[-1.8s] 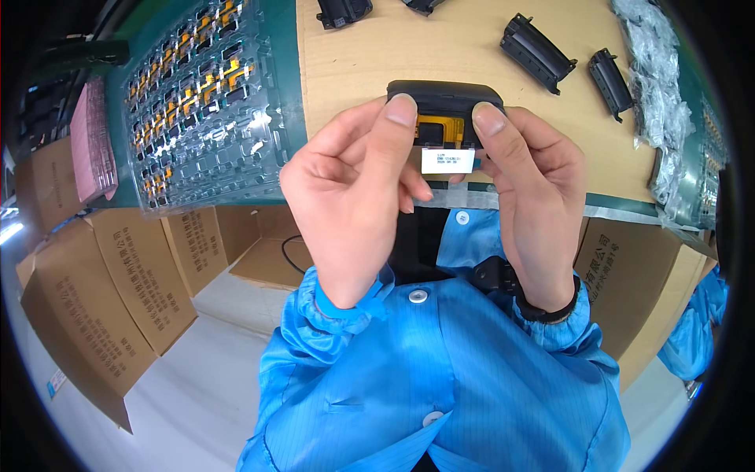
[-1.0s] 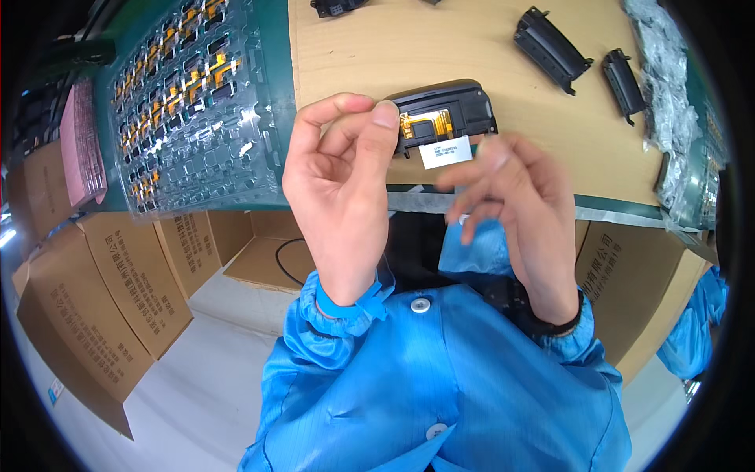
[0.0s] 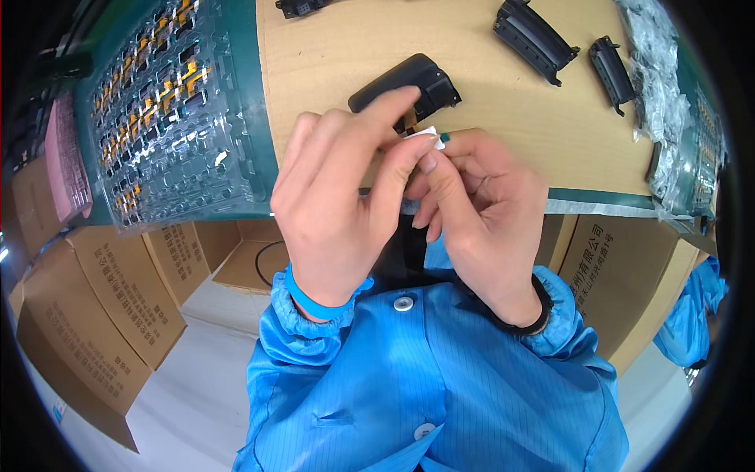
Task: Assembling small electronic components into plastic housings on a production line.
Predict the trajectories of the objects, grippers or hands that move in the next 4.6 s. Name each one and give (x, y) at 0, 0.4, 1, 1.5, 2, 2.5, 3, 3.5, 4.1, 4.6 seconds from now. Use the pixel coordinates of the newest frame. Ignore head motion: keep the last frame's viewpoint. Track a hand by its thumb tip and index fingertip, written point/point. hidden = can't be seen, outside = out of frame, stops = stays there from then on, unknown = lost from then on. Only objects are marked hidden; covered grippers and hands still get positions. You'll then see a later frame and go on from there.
black plastic housing: (405, 90) (393, 103) (388, 99) (427, 85) (446, 84) (497, 147) (409, 159) (361, 138) (378, 145) (404, 143)
small display module with orange flex cable: (422, 133) (419, 148) (405, 129) (444, 115) (450, 109) (486, 222) (394, 209) (379, 189) (387, 187) (405, 159)
left hand: (398, 141)/(397, 117) (390, 145)/(396, 138) (332, 148)/(309, 108) (384, 101)/(369, 77) (402, 72)/(402, 59) (400, 173)/(399, 119) (348, 144)/(350, 129) (330, 176)/(319, 118) (370, 149)/(298, 104) (367, 137)/(322, 80)
right hand: (426, 157)/(425, 171) (414, 168)/(415, 186) (453, 164)/(456, 168) (470, 146)/(441, 124) (488, 136)/(471, 111) (491, 250)/(507, 213) (424, 228)/(420, 206) (436, 180)/(449, 151) (438, 139)/(423, 135) (453, 106)/(446, 118)

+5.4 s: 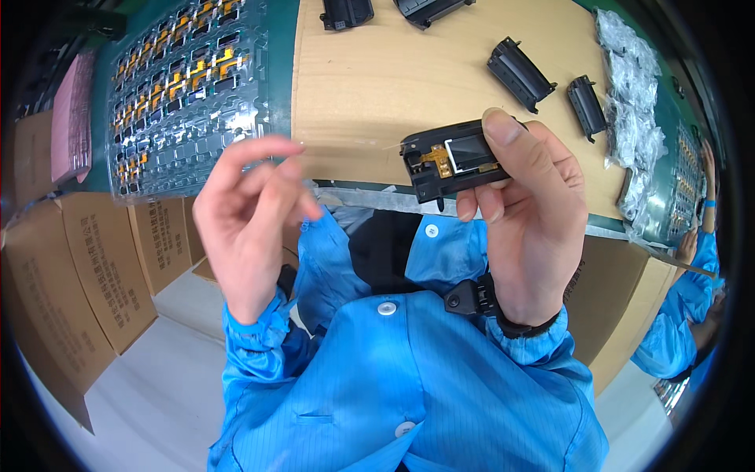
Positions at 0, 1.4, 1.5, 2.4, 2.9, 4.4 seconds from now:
black plastic housing: (521, 74) (521, 74) (521, 74) (439, 118) stops
small display module with orange flex cable: hidden (197, 77) (197, 77) (207, 65) (195, 82) (351, 229)
left hand: (296, 168)/(305, 156) (171, 267)/(146, 244) (166, 264)/(141, 240) (198, 90)/(198, 76) (192, 104)/(183, 96) (333, 219)/(339, 195)
right hand: (511, 125)/(484, 137) (533, 24)/(530, 4) (527, 48)/(525, 21) (461, 115)/(474, 93) (456, 141)/(458, 128) (361, 202)/(360, 211)

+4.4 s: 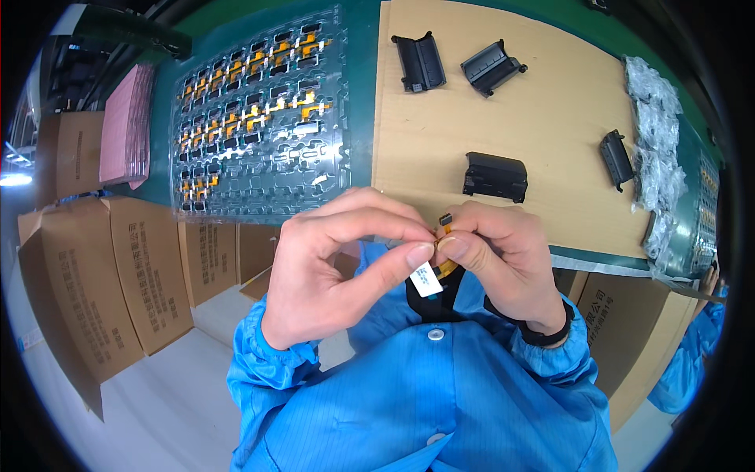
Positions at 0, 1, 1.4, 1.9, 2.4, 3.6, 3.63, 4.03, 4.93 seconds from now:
black plastic housing: (495, 177) (495, 177) (495, 177) (496, 176) (514, 186) (508, 190) stops
small display module with orange flex cable: (432, 267) (448, 329) (454, 310) (511, 247) (507, 231) (503, 232) (500, 228) (494, 216) (503, 213)
left hand: (419, 258)/(425, 240) (364, 286)/(355, 259) (451, 305)/(455, 288) (465, 189)/(448, 169) (489, 214)/(490, 181) (485, 210)/(482, 189) (481, 206)/(477, 187) (472, 202)/(471, 180) (469, 191)/(471, 180)
right hand: (443, 246)/(437, 253) (453, 321)/(448, 321) (462, 314)/(467, 309) (517, 241)/(514, 234) (513, 209)/(503, 214) (508, 209)/(508, 218) (510, 210)/(510, 219) (495, 209)/(498, 188) (531, 187)/(503, 197)

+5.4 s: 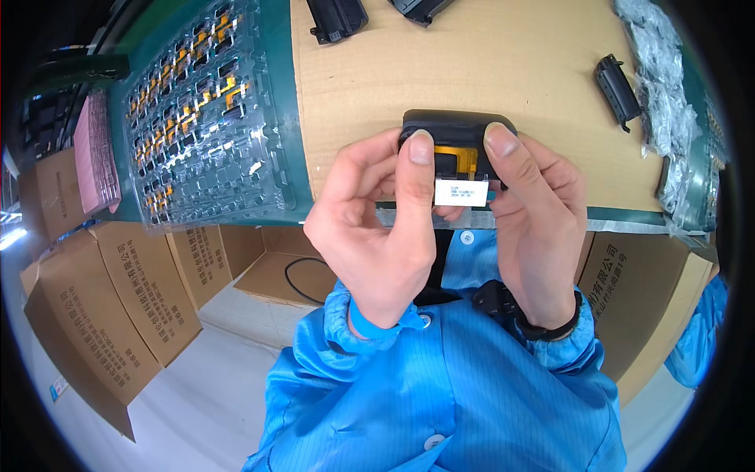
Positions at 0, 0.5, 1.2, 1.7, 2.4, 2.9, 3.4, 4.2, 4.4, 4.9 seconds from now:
black plastic housing: (459, 138) (457, 147) (447, 124) (446, 122) (438, 127) (449, 124) (433, 120) (442, 125) (455, 131) (466, 131)
small display module with orange flex cable: (460, 181) (461, 185) (454, 169) (459, 167) (451, 159) (465, 154) (448, 150) (449, 162) stops
left hand: (423, 141)/(416, 137) (410, 145)/(389, 130) (430, 169)/(423, 160) (433, 162)/(437, 141) (282, 237)/(287, 230) (257, 246)/(251, 237) (406, 155)/(388, 125) (403, 175)/(399, 129) (415, 180)/(406, 133) (439, 194)/(396, 102)
right hand: (505, 133)/(458, 146) (498, 146)/(457, 151) (460, 185)/(436, 199) (460, 183)/(454, 194) (462, 175)/(451, 194) (468, 167)/(461, 191) (506, 195)/(508, 182) (476, 185)/(486, 166) (479, 185)/(494, 159) (485, 184)/(513, 144)

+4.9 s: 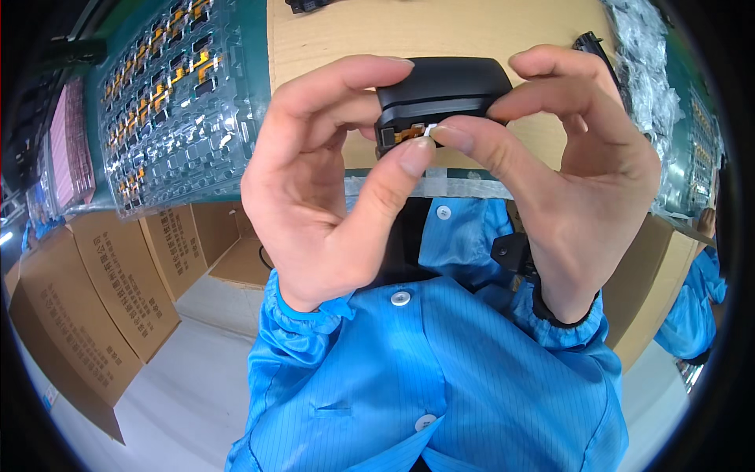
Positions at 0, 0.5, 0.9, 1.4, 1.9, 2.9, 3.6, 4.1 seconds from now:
black plastic housing: (442, 97) (418, 93) (418, 90) (424, 86) (416, 88) hidden hidden hidden
black plastic housing: outside outside outside outside outside outside (433, 45) (441, 93)
small display module with orange flex cable: (425, 132) (424, 120) (426, 117) (433, 103) (427, 116) hidden hidden hidden
left hand: (415, 149)/(370, 56) (406, 110)/(375, 50) (404, 104)/(364, 48) (411, 98)/(362, 50) (415, 106)/(363, 55) (356, 200)/(339, 164) (162, 168)/(155, 158) (148, 180)/(143, 183)
right hand: (462, 140)/(490, 97) (456, 99)/(450, 96) (474, 105)/(447, 103) (464, 83)/(452, 98) (463, 104)/(456, 111) outside (485, 55)/(481, 46) (488, 90)/(481, 67)

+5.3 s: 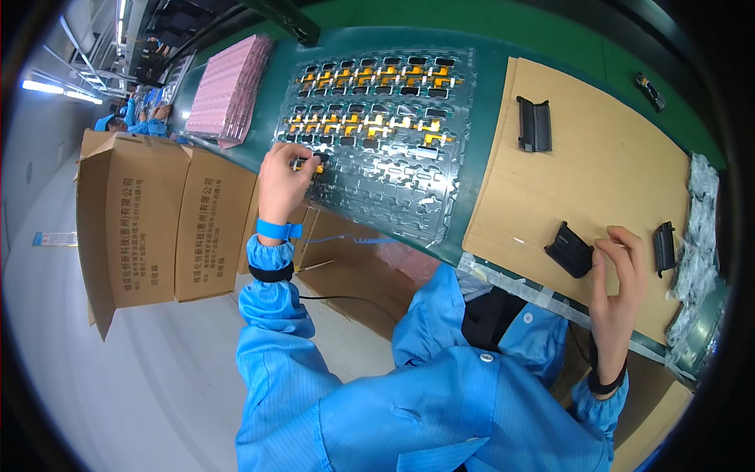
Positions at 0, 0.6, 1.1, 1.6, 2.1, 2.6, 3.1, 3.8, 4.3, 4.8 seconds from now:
black plastic housing: (571, 249) (571, 249) (571, 249) (571, 249) (571, 249) (571, 242) (562, 225) (583, 240) (578, 235) (582, 241)
small display module with orange flex cable: (316, 166) (498, 307) (517, 262) (518, 302) (575, 297) (595, 295) (567, 292) (572, 284) (561, 267) (566, 261)
left hand: (315, 160)/(309, 157) (474, 309)/(487, 313) (500, 272)/(507, 255) (434, 270)/(433, 260) (478, 276)/(471, 242) (557, 251)/(544, 224) (555, 241)/(555, 207) (556, 262)/(563, 236) (545, 250)/(552, 232) (546, 257)/(558, 235)
right hand: (604, 256)/(605, 248) (497, 272)/(480, 275) (528, 254)/(520, 243) (520, 285)/(509, 285) (588, 288)/(581, 282) (607, 289)/(601, 283) (581, 288)/(573, 278) (583, 267)/(570, 259) (579, 269)/(578, 257) (562, 258)/(578, 238)

